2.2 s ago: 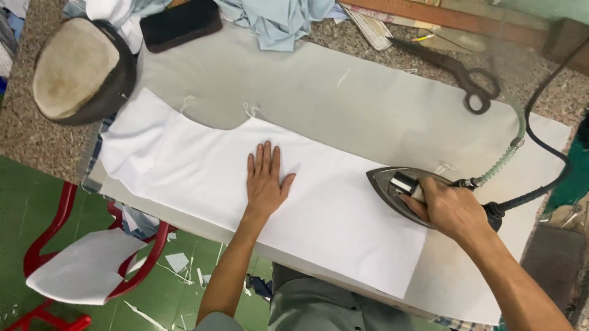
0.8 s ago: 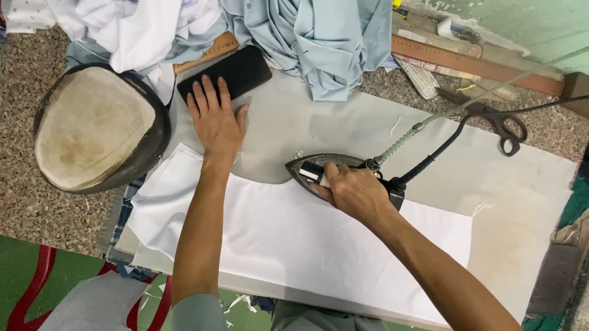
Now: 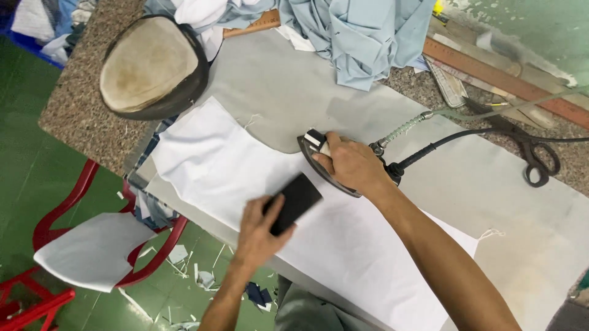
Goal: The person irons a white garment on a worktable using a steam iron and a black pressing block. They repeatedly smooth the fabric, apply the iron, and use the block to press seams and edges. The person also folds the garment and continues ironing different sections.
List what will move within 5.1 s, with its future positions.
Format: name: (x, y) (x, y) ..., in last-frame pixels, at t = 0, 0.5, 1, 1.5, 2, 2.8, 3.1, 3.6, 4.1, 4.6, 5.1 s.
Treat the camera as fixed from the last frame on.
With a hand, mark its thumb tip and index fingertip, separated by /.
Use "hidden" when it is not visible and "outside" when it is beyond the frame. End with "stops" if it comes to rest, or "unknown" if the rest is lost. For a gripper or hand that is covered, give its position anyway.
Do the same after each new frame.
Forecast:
steam iron: (341, 165) (349, 203) (286, 171) (270, 154) (274, 149) (283, 155) (330, 182) (383, 197) (371, 187) (331, 154) (423, 224)
black pressing block: (290, 204) (339, 260) (339, 260) (339, 260) (339, 260) (339, 260) (339, 260) (339, 260) (336, 246) (268, 183) (362, 179)
left hand: (291, 227)/(283, 196) (304, 231)/(290, 204) (235, 188)/(222, 168) (233, 188)/(219, 168) (230, 188)/(213, 167) (230, 188)/(215, 168) (233, 190)/(217, 167) (272, 219)/(259, 193) (338, 265)/(345, 243) (264, 200)/(271, 178) (344, 190)/(366, 183)
right hand: (320, 155)/(329, 140) (325, 202)/(338, 184) (262, 168)/(282, 161) (250, 146)/(268, 141) (245, 141)/(267, 133) (257, 140)/(277, 138) (310, 158)/(328, 161) (363, 177)/(382, 177) (345, 180)/(366, 172) (299, 138)/(321, 139) (423, 194)/(433, 210)

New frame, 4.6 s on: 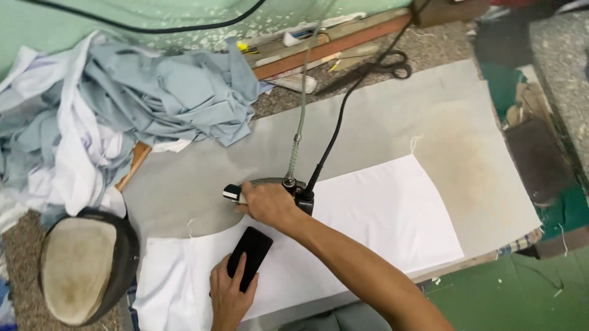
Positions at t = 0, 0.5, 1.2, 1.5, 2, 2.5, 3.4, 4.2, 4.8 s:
steam iron: (269, 197) (369, 182) (408, 155) (414, 153) (424, 157) (430, 155) (491, 168) (486, 166) (397, 228)
black pressing block: (246, 260) (303, 193) (330, 176) (330, 176) (335, 182) (335, 183) (405, 162) (394, 168) (238, 276)
white plastic ruler: (294, 83) (294, 83) (298, 79) (274, 83) (281, 83) stops
left hand: (256, 273)/(244, 255) (302, 210)/(310, 192) (346, 85)/(339, 77) (310, 88)/(305, 84) (333, 198)/(331, 173) (332, 200)/(332, 175) (408, 173)/(400, 150) (396, 180)/(395, 158) (253, 280)/(232, 271)
right hand: (235, 209)/(252, 194) (349, 164)/(367, 166) (399, 143)/(415, 147) (408, 139)/(424, 144) (409, 138)/(428, 144) (418, 138)/(431, 139) (486, 144)/(502, 148) (485, 143)/(495, 140) (375, 221)/(384, 206)

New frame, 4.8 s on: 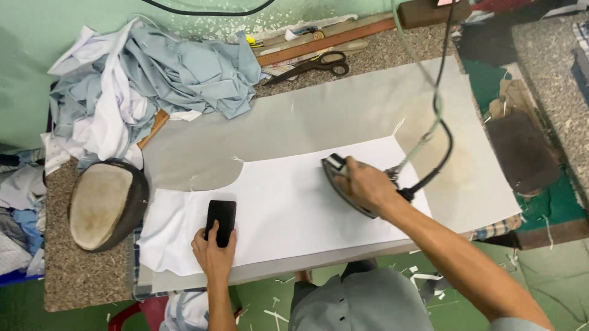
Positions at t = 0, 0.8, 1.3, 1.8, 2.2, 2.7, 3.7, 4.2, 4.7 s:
steam iron: (357, 187) (333, 220) (407, 216) (431, 215) (438, 214) (419, 194) (399, 156) (396, 148) (395, 133)
black pressing block: (220, 223) (221, 225) (269, 207) (270, 207) (272, 208) (401, 242) (422, 213) (422, 212) (424, 208)
left hand: (234, 232)/(217, 221) (235, 232)/(219, 217) (281, 211)/(269, 192) (281, 210)/(270, 192) (284, 211)/(271, 193) (409, 256)/(396, 232) (439, 223)/(417, 206) (442, 222)/(417, 206) (435, 223)/(419, 202)
right hand: (336, 177)/(348, 168) (316, 199)/(329, 206) (405, 193)/(420, 201) (428, 194)/(446, 200) (433, 195)/(448, 199) (400, 181)/(416, 181) (382, 146)/(400, 141) (380, 137)/(398, 131) (377, 125)/(394, 118)

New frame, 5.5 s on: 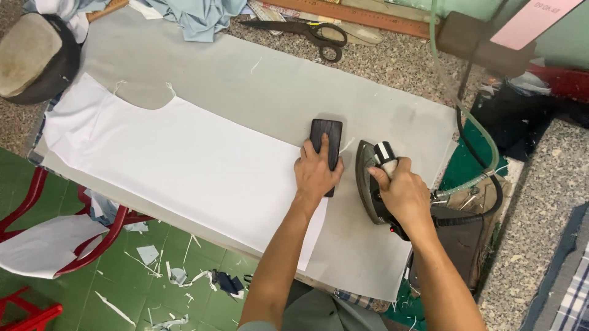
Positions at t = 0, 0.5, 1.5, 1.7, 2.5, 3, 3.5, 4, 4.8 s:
steam iron: (382, 186) (381, 187) (136, 125) (126, 111) (120, 103) (144, 121) (147, 90) (135, 79) (220, 133)
black pressing block: (324, 154) (295, 209) (111, 155) (120, 158) (117, 157) (129, 171) (162, 166) (163, 166) (171, 117)
left hand: (339, 158)/(326, 137) (294, 225)/(306, 206) (120, 163)/(101, 148) (122, 164)/(101, 149) (121, 163)/(100, 148) (132, 183)/(124, 162) (159, 176)/(157, 156) (158, 175)/(156, 155) (176, 133)/(185, 113)
right hand: (370, 168)/(397, 171) (373, 167)/(398, 168) (119, 123)/(139, 113) (113, 106)/(133, 98) (105, 97)/(125, 92) (125, 121)/(144, 106) (126, 92)/(150, 85) (116, 78)/(138, 72) (204, 112)/(226, 120)

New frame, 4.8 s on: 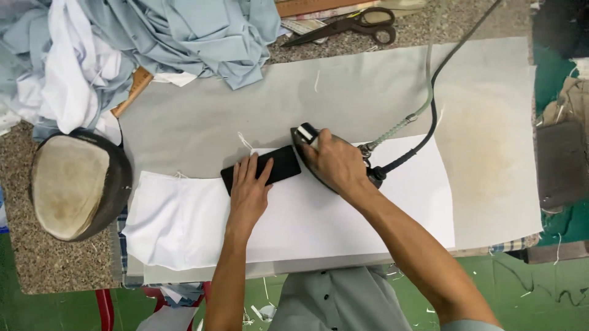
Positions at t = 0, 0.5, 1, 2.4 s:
steam iron: (329, 161) (415, 149) (503, 166) (585, 168)
black pressing block: (261, 170) (321, 152) (393, 150) (530, 128)
left hand: (269, 183)/(272, 159) (312, 171)/(332, 140) (384, 167)/(404, 139) (330, 240)/(319, 220)
right hand: (304, 148)/(325, 146) (400, 133)/(416, 135) (496, 147)/(504, 154) (554, 199)/outside

